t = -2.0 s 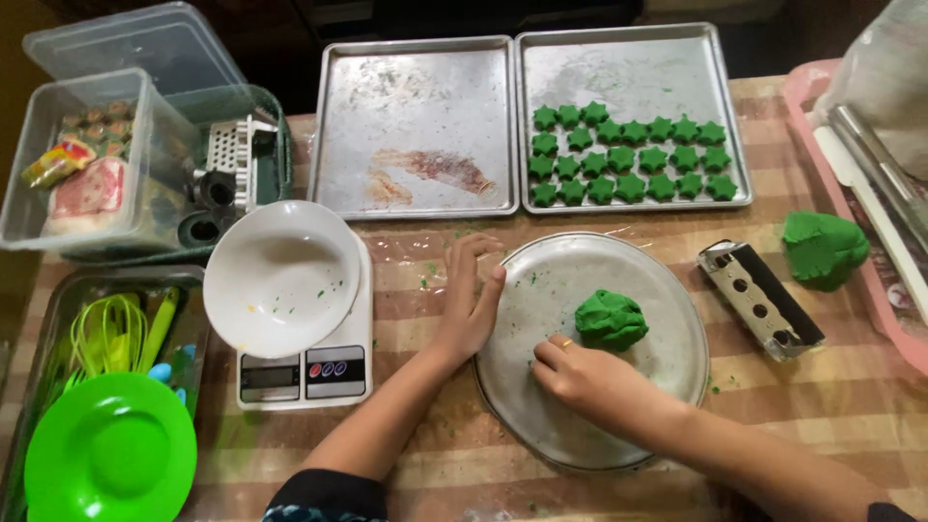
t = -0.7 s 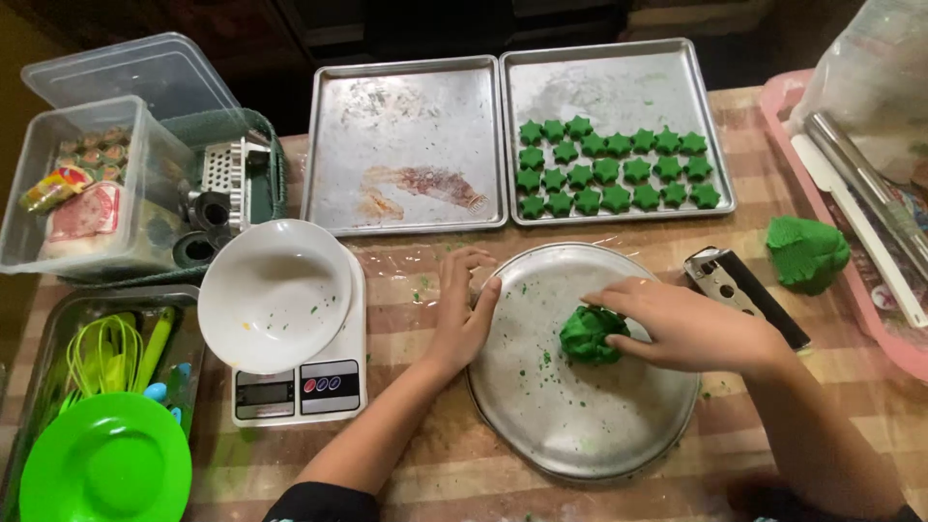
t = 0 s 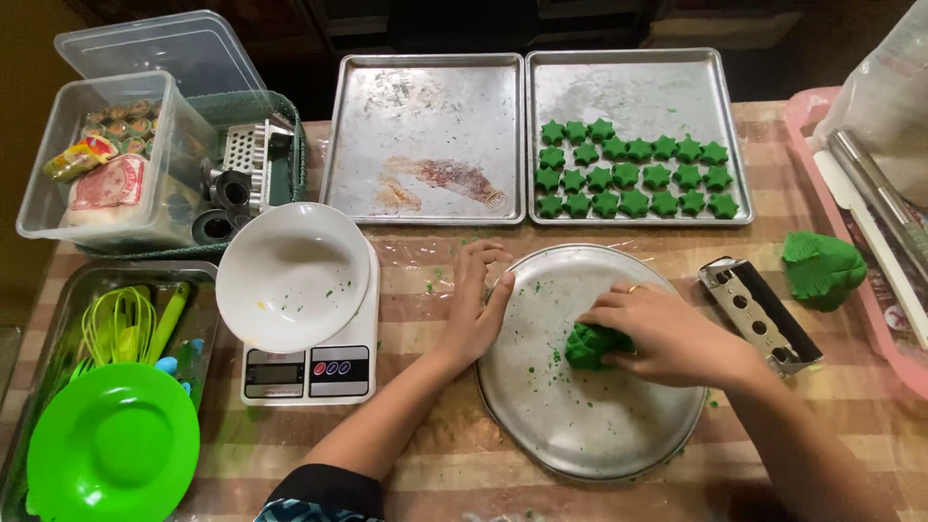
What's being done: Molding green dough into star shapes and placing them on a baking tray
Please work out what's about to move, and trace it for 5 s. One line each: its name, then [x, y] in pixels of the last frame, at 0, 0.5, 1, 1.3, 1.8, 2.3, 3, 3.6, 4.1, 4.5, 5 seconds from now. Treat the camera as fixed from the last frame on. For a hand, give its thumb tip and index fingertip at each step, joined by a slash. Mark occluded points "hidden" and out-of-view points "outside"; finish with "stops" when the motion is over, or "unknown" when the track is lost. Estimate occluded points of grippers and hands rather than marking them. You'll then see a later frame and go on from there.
green dough ball: [596, 345] [564, 353] [526, 357] [545, 377] [573, 341] [590, 351] [569, 340] [553, 364] [560, 361] [575, 363] [576, 357]
left hand: [509, 273]/[510, 261] [537, 340]/[552, 288] [536, 311]/[539, 348] [556, 361]/[565, 382] [560, 422]/[571, 319] [539, 346]/[534, 289] [537, 329]/[532, 282] [529, 315]/[529, 275] stops
right hand: [605, 362]/[598, 332] [575, 366]/[560, 328] [570, 365]/[562, 324] [562, 403]/[527, 309] [550, 373]/[542, 299] [571, 360]/[562, 341] [556, 350]/[540, 334] [513, 369]/[548, 356] [537, 351]/[554, 355] [555, 373]/[537, 341] [541, 378]/[565, 332]

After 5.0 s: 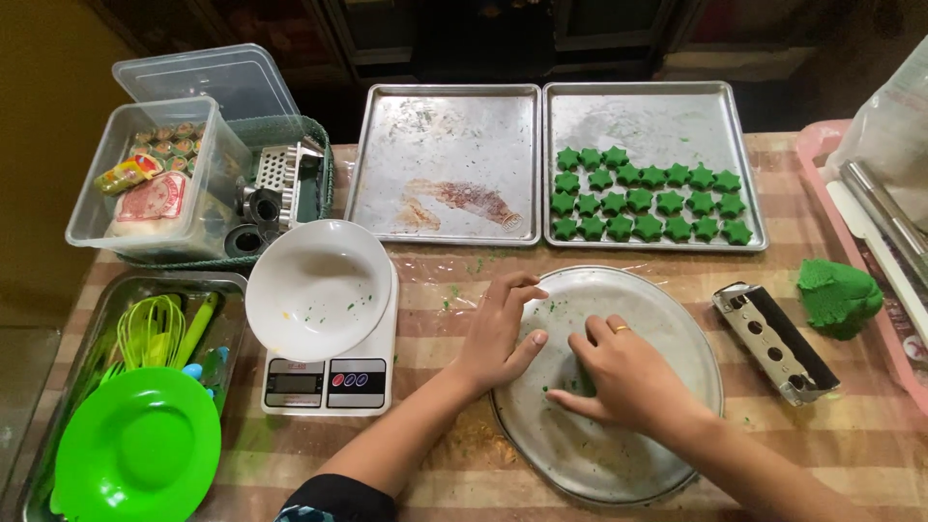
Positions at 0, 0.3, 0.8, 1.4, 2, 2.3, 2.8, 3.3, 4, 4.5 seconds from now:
green dough ball: [589, 377] [586, 377] [581, 377] [576, 374] [581, 359] [596, 367] [583, 369] [575, 365] [570, 357] [564, 374]
right hand: [553, 396]/[578, 351] [551, 371]/[589, 357] [552, 381]/[553, 363] [543, 369]/[563, 356] [556, 345]/[579, 357] [555, 386]/[577, 373] [548, 366]/[574, 354] [552, 341]/[571, 354] [561, 372]/[554, 340] [526, 374]/[563, 371]

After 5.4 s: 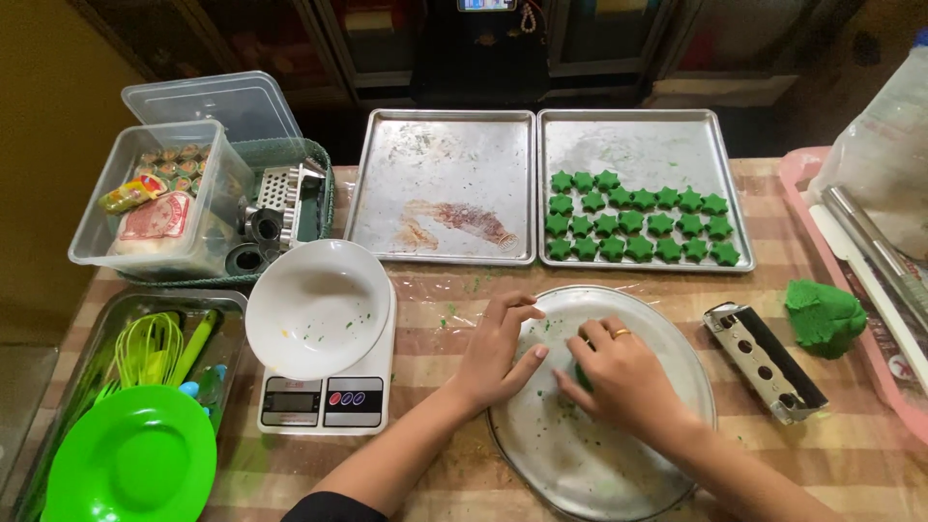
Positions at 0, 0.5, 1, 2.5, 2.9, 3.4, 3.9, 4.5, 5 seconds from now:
green dough ball: [587, 374] [578, 375] [574, 392] [601, 355] [592, 370] [582, 387] [579, 396] [562, 375] [579, 385]
right hand: [555, 372]/[579, 353] [560, 357]/[578, 363] [547, 404]/[541, 370] [567, 358]/[589, 350] [562, 361]/[581, 366] [546, 396]/[564, 371] [549, 415]/[562, 398] [534, 375]/[545, 353] [549, 377]/[568, 383]

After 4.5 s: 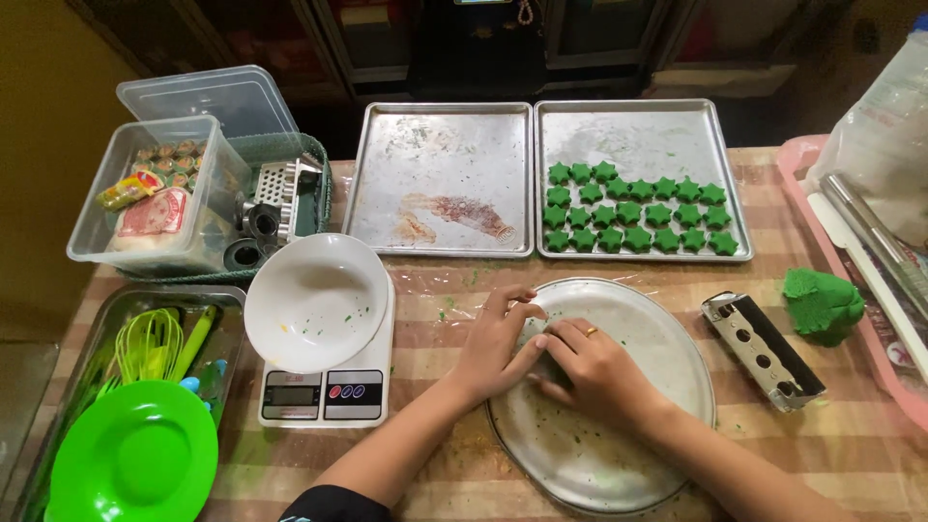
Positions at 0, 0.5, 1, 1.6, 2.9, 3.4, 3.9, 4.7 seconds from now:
green dough ball: [560, 367] [577, 376] [575, 373] [572, 369] [597, 356] [590, 364] [583, 367] [579, 380]
right hand: [532, 367]/[543, 345] [547, 369]/[566, 375] [548, 356]/[551, 343] [548, 353]/[562, 360] [572, 368]/[572, 347] [578, 348]/[589, 352] [550, 379]/[573, 366] [562, 364]/[582, 376]

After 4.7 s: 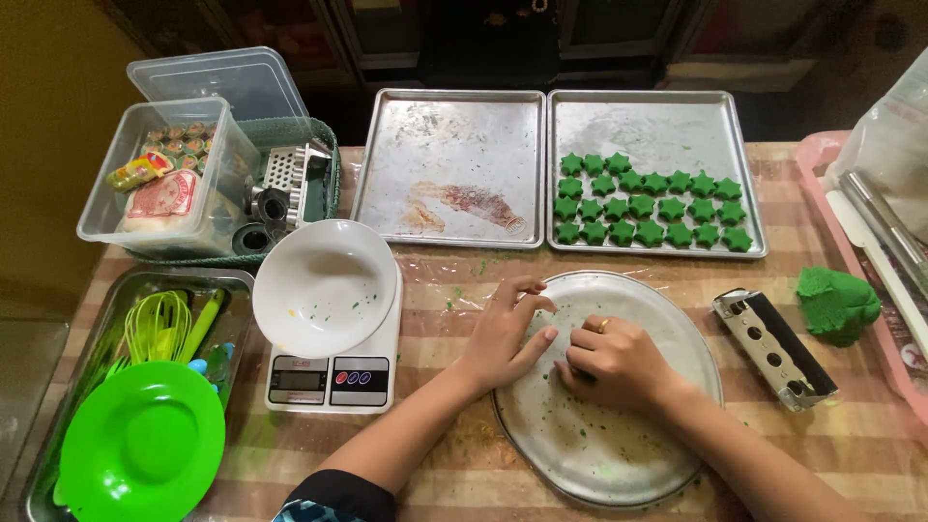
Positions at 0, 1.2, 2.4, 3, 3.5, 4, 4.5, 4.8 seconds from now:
green dough ball: [586, 373] [592, 366] [591, 346] [598, 336] [602, 341] [607, 347] [614, 387] [618, 411]
left hand: [554, 330]/[549, 313] [554, 329]/[549, 314] [553, 329]/[550, 313] [555, 330]/[550, 313] [554, 330]/[549, 314] [554, 330]/[549, 313] [544, 316]/[547, 302] [538, 314]/[543, 304]
right hand: [569, 356]/[589, 369] [559, 366]/[583, 355] [560, 345]/[576, 335] [581, 325]/[583, 318] [574, 344]/[580, 341] [581, 336]/[606, 342] [573, 353]/[562, 325] [623, 445]/[590, 389]

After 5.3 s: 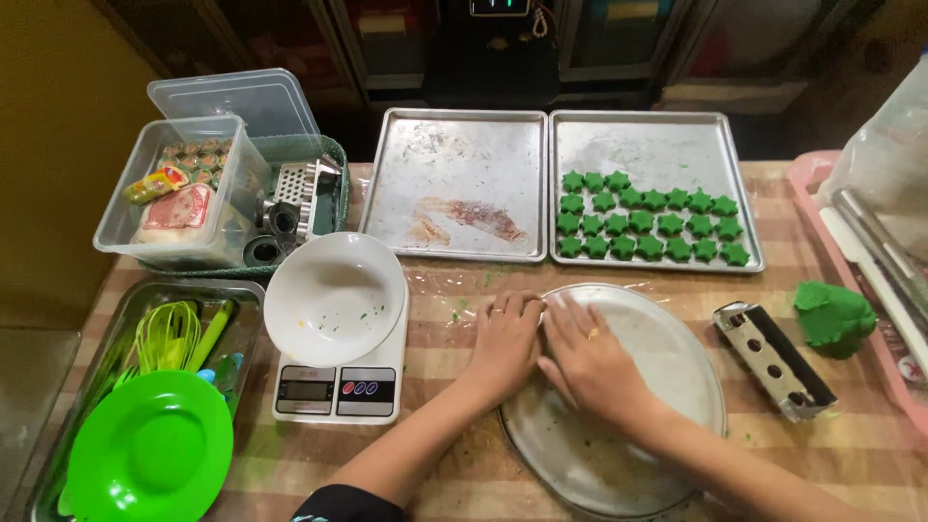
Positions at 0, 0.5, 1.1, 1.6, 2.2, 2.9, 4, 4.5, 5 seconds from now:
green dough ball: [629, 396] [636, 370] [628, 426] [593, 363] [642, 354] [632, 391] [605, 374] [617, 361] [627, 408]
right hand: [540, 362]/[543, 314] [623, 343]/[636, 337] [612, 444]/[610, 423] [561, 360]/[558, 308] [648, 322]/[641, 307] [628, 406]/[617, 373] [578, 365]/[592, 368] [601, 330]/[607, 344] [638, 423]/[613, 386]

